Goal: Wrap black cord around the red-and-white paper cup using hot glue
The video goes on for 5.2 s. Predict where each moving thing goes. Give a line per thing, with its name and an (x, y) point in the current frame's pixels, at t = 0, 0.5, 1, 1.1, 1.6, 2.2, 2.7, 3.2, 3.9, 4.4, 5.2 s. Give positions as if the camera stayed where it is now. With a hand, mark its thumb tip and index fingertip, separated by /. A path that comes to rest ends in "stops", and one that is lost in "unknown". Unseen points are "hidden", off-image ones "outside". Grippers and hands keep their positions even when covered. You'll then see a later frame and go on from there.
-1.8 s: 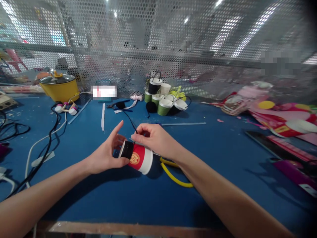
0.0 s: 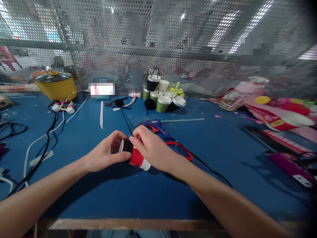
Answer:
red-and-white paper cup: (135, 156) (135, 157) (138, 162) (140, 168) (144, 172) (145, 172) (144, 170) (139, 159) (135, 150) (131, 146) (130, 146)
blue hot glue gun: (156, 127) (156, 127) (156, 127) (156, 127) (156, 127) (156, 127) (156, 127) (155, 124) (166, 121) (166, 140) (163, 147)
black cord: (128, 126) (128, 127) (124, 127) (127, 132) (125, 134) (124, 137) (123, 135) (114, 129) (113, 127) (110, 124) (111, 125)
ball of black cord: (119, 102) (119, 102) (119, 102) (119, 102) (119, 102) (113, 104) (123, 103) (138, 101) stops
left hand: (131, 153)/(127, 143) (131, 153)/(127, 143) (132, 161)/(135, 144) (132, 165)/(136, 133) (134, 174)/(134, 128) (130, 182)/(131, 126) (130, 181)/(130, 124) (131, 161)/(116, 115) (127, 154)/(116, 112) (126, 147)/(114, 112) (126, 148)/(114, 112)
right hand: (131, 137)/(136, 142) (130, 138)/(134, 144) (124, 131)/(127, 135) (135, 122)/(137, 127) (116, 107)/(113, 113) (108, 93)/(111, 101) (121, 91)/(123, 90) (162, 131)/(164, 133) (159, 131)/(165, 134) (159, 149)/(163, 157) (160, 154)/(164, 159)

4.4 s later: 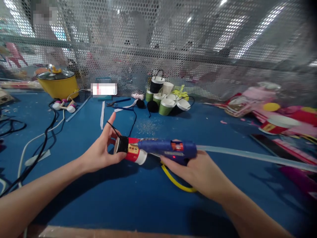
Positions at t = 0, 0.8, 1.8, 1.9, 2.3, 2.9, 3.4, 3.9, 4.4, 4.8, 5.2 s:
red-and-white paper cup: (131, 150) (130, 150) (132, 151) (132, 151) (131, 151) (132, 152) (134, 152) (125, 137) (125, 136) (124, 135) (133, 153)
blue hot glue gun: (171, 149) (167, 156) (170, 157) (171, 157) (170, 161) (172, 152) (170, 142) (155, 126) (159, 131) stops
black cord: (110, 126) (111, 126) (112, 128) (112, 128) (112, 127) (112, 128) (113, 129) (101, 119) (101, 118) (99, 117) (111, 124)
left hand: (126, 152)/(115, 113) (125, 153)/(115, 113) (125, 156)/(116, 113) (126, 155)/(116, 113) (126, 154)/(115, 113) (125, 156)/(117, 113) (126, 158)/(119, 114) (120, 138)/(105, 109) (121, 140)/(105, 108) (120, 136)/(103, 107) (127, 155)/(115, 113)
right hand: (161, 156)/(165, 165) (162, 162)/(166, 167) (165, 161)/(169, 167) (166, 162)/(170, 169) (164, 164)/(165, 168) (165, 158)/(169, 165) (162, 149)/(166, 159) (156, 125)/(161, 136) (132, 138)/(134, 145) (140, 165)/(141, 176) (115, 136)/(118, 141)

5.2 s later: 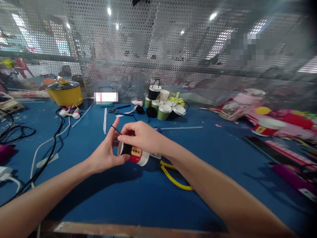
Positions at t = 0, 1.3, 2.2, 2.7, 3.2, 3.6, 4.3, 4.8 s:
red-and-white paper cup: (134, 153) (141, 160) (135, 164) (138, 165) (140, 170) (144, 185) (141, 175) (138, 159)
black cord: (115, 128) (129, 131) (128, 136) (127, 136) (135, 140) (137, 152) (116, 147) (113, 143)
left hand: (129, 155)/(118, 118) (131, 168)/(128, 123) (132, 158)/(130, 147) (133, 163)/(133, 149) (134, 168)/(128, 130) (136, 181)/(135, 130) (131, 172)/(133, 131) (132, 161)/(120, 121)
right hand: (119, 138)/(122, 142) (135, 137)/(140, 143) (132, 145)/(135, 150) (129, 137)/(132, 141) (127, 115)/(131, 124) (130, 132)/(129, 152) (117, 117)/(117, 120) (162, 141)/(161, 141)

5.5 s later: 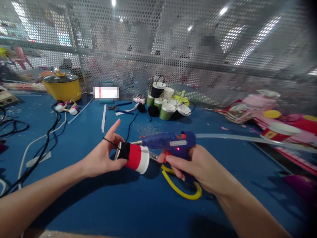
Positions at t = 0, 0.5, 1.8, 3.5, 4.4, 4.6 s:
blue hot glue gun: (171, 143) hidden (169, 158) hidden (171, 160) (170, 164)

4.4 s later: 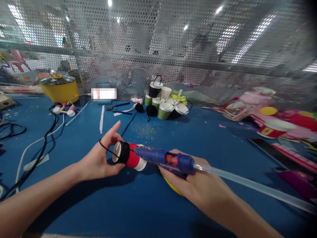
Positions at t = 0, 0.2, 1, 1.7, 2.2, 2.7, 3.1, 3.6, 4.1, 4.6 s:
red-and-white paper cup: (130, 156) (129, 154) (132, 157) (132, 157) (133, 170) (136, 167) (137, 170) (138, 169) (133, 170) (130, 171)
blue hot glue gun: (166, 159) (165, 163) (166, 154) (157, 127) (157, 131) stops
black cord: (104, 145) (103, 143) (103, 147) (104, 144) (107, 145) (125, 133) (126, 134) (128, 134) (127, 139) (124, 140)
left hand: (123, 162)/(121, 121) (123, 159)/(119, 119) (123, 163)/(122, 121) (123, 161)/(119, 120) (126, 167)/(123, 123) (126, 169)/(125, 126) (126, 176)/(127, 127) (128, 184)/(129, 131) (127, 167)/(128, 136) (125, 166)/(126, 135)
right hand: (165, 164)/(164, 170) (162, 167)/(162, 173) (164, 158)/(162, 167) (156, 126)/(163, 134) (114, 153)/(116, 161) (131, 139)/(136, 145) (131, 142)/(136, 149) (133, 142)/(137, 149) (129, 150)/(131, 154) (126, 151)/(127, 155)

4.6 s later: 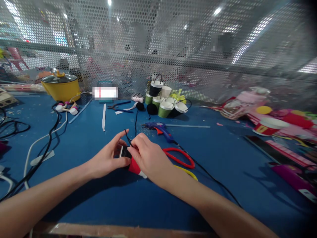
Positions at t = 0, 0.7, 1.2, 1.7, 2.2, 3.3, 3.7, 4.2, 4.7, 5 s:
red-and-white paper cup: (134, 165) (140, 167) (136, 154) (134, 151) (131, 147) (134, 152) (132, 149) (134, 151) (135, 152) (133, 150)
blue hot glue gun: (159, 128) (159, 128) (159, 125) (169, 133) (163, 151) (165, 148) (164, 154) (167, 149) (168, 149) (166, 154)
black cord: (128, 136) (116, 140) (113, 137) (112, 135) (111, 132) (113, 137) stops
left hand: (130, 160)/(129, 131) (134, 167)/(129, 122) (129, 159)/(121, 119) (127, 155)/(121, 118) (126, 151)/(118, 118) (128, 156)/(126, 120) (126, 154)/(122, 119) (128, 156)/(126, 120) (128, 157)/(125, 120) (127, 154)/(122, 119)
right hand: (131, 147)/(131, 151) (149, 117)/(146, 122) (161, 133)/(160, 128) (159, 144)/(159, 146) (161, 157)/(160, 161) (163, 153)/(165, 159) (161, 159)/(166, 165) (163, 155)/(165, 160) (163, 155)/(164, 161) (163, 158)/(164, 163)

